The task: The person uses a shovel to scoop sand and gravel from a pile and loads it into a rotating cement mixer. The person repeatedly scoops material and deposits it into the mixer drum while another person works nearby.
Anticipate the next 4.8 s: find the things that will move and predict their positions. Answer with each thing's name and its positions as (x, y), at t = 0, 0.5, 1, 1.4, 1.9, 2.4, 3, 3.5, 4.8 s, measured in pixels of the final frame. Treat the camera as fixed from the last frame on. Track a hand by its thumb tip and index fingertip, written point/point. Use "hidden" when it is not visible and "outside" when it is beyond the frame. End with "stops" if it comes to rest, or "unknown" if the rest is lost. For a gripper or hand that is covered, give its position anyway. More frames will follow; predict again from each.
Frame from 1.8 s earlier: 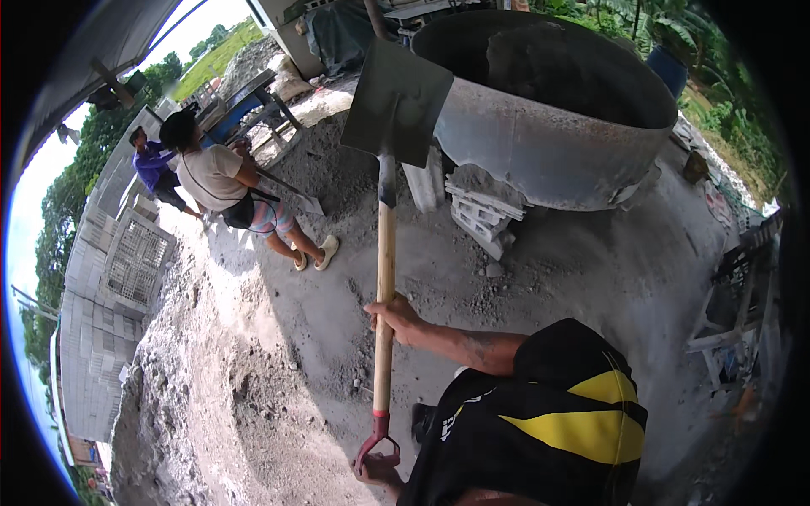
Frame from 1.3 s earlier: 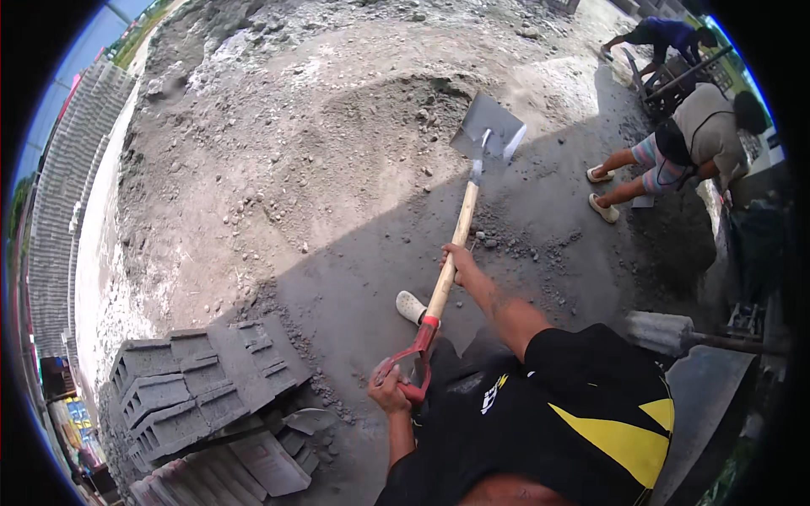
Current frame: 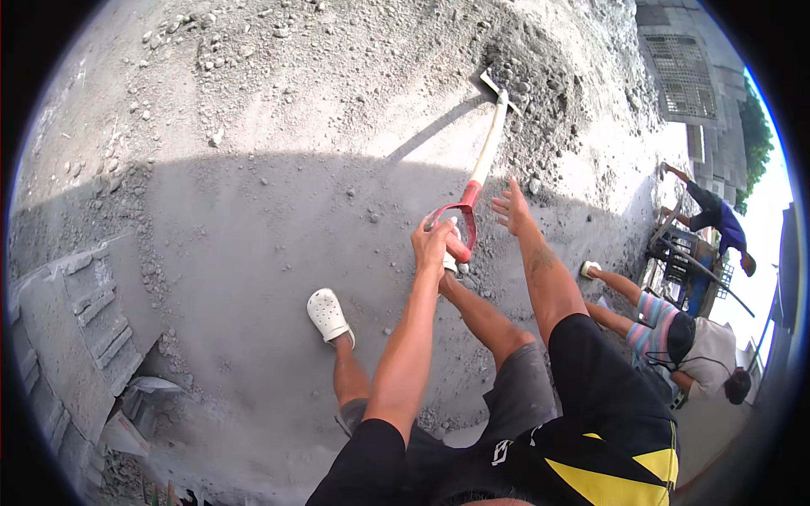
wooden shovel with red D-grip: (486, 158) (399, 257) (380, 377) (503, 467) outside (560, 488) (345, 410) (552, 152) (389, 188)
left hand: (455, 221)/(443, 213) (312, 411)/(305, 410) outside outside outside outside outside (529, 188)/(512, 168) (187, 309)/(177, 312)
right hand: (508, 177)/(501, 192) (387, 234)/(389, 237) (351, 364)/(348, 367) (494, 464)/(489, 462) outside (558, 481)/(551, 479) (332, 399)/(341, 388) (527, 142)/(522, 146) (373, 176)/(371, 181)

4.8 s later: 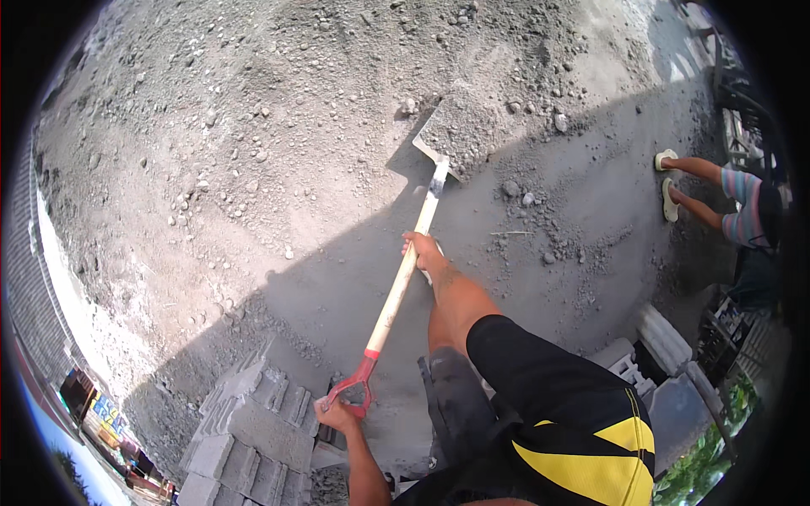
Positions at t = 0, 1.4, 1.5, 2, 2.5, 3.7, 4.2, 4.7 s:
wooden shovel with red D-grip: (415, 247) (661, 475) (655, 468) (517, 427) (536, 350) (512, 96) (494, 153) (635, 306)
left hand: (338, 394)/(334, 399) (624, 486)/(632, 489) (592, 487)/(604, 481) (467, 505)/(463, 501) (509, 434)/(497, 425) (436, 181)/(432, 185) (336, 301)/(330, 301) (461, 329)/(454, 330)
right hand: (403, 234)/(405, 235) (673, 457)/(672, 448) (671, 451)/(666, 445) (508, 395)/(507, 395) (518, 358)/(516, 353) (497, 87)/(498, 94) (473, 157)/(473, 160) (623, 294)/(620, 297)

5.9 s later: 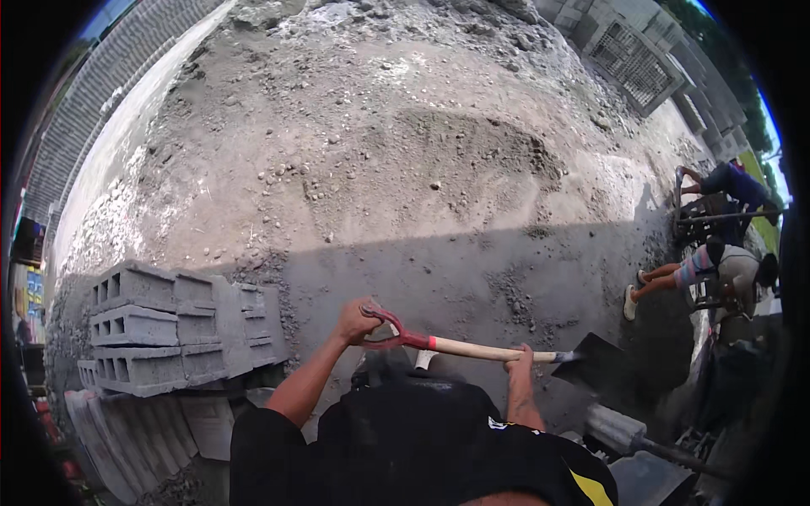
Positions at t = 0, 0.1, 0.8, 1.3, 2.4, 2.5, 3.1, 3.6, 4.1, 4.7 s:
wooden shovel with red D-grip: (494, 353) (461, 333) (346, 343) (310, 221) (356, 271) (375, 289) (625, 472) (604, 490) (447, 227) (330, 301)
left hand: (381, 324)/(379, 320) (337, 345)/(336, 339) (356, 457)/(356, 458) (294, 275)/(293, 277) (234, 354)/(229, 351) (236, 343)/(232, 341) (574, 403)/(569, 396) (534, 427)/(537, 421) (335, 310)/(329, 312) (298, 401)/(292, 402)
right hand: (524, 342)/(522, 348) (490, 311)/(490, 317) (343, 343)/(347, 345) (314, 209)/(315, 211) (359, 264)/(359, 266) (375, 281)/(375, 284) (647, 469)/(642, 466) (625, 497)/(621, 491) (476, 191)/(476, 199) (328, 300)/(331, 302)

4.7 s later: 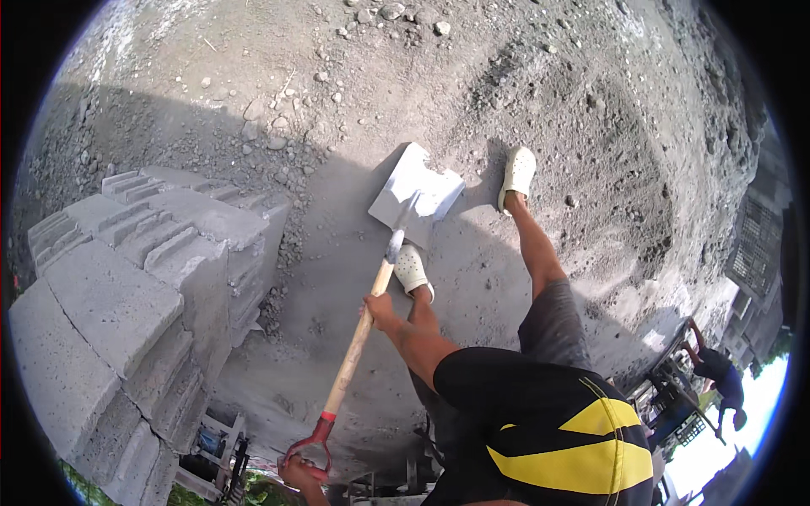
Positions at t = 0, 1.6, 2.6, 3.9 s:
wooden shovel with red D-grip: (371, 310) (529, 359) outside (444, 275)
left hand: (301, 454)/(294, 454) (378, 392)/(369, 396) outside (351, 430)/(348, 430)
right hand: (366, 291)/(368, 293) (540, 332)/(536, 332) outside (429, 270)/(430, 271)

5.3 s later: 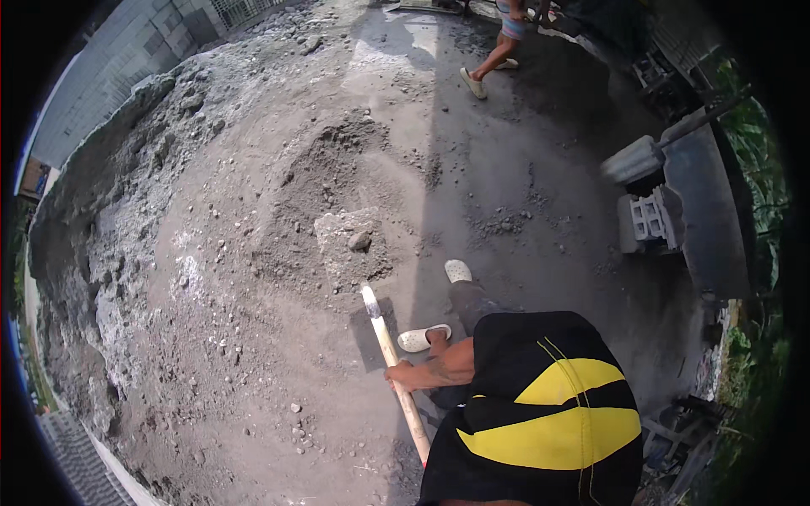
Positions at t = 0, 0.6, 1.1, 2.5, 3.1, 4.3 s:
wooden shovel with red D-grip: (390, 357) (604, 224) (726, 213) (438, 375) (355, 299) (588, 242)
left hand: (403, 456)/(401, 459) (513, 325)/(510, 327) (700, 242)/(700, 240) (512, 450)/(515, 453) (411, 359)/(414, 361) (523, 383)/(519, 382)
right hand: (383, 378)/(388, 377) (586, 217)/(585, 221) (712, 202)/(705, 202) (441, 376)/(444, 374) (344, 285)/(345, 285) (572, 244)/(573, 246)

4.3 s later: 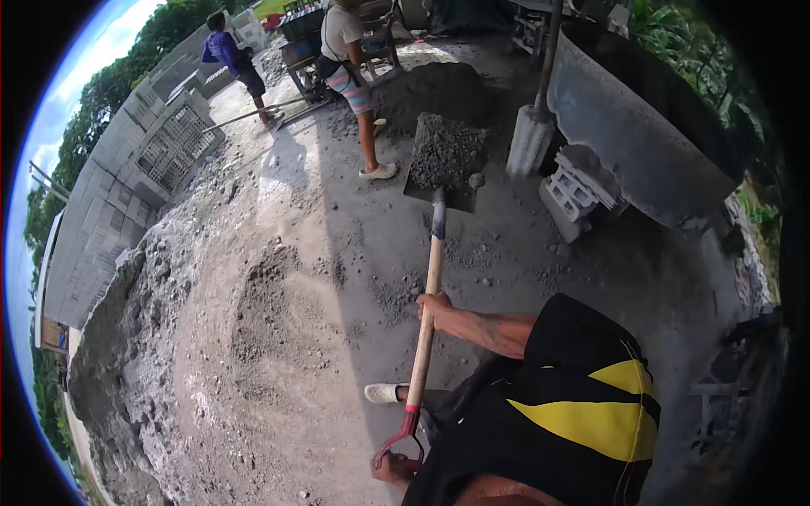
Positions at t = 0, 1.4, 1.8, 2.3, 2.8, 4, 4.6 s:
wooden shovel with red D-grip: (432, 291) (301, 357) (383, 428) (293, 353) (303, 360) (517, 172) (591, 169)
left hand: (384, 451)/(384, 450) (380, 447)/(382, 451) (441, 505)/outside (321, 394)/(322, 396) (355, 420)/(357, 423) (390, 312)/(385, 318) (482, 287)/(478, 281)
right hand: (418, 300)/(423, 301) (298, 345)/(302, 345) (396, 432)/(399, 431) (293, 348)/(295, 348) (309, 358)/(310, 357) (499, 167)/(501, 172) (609, 132)/(605, 138)

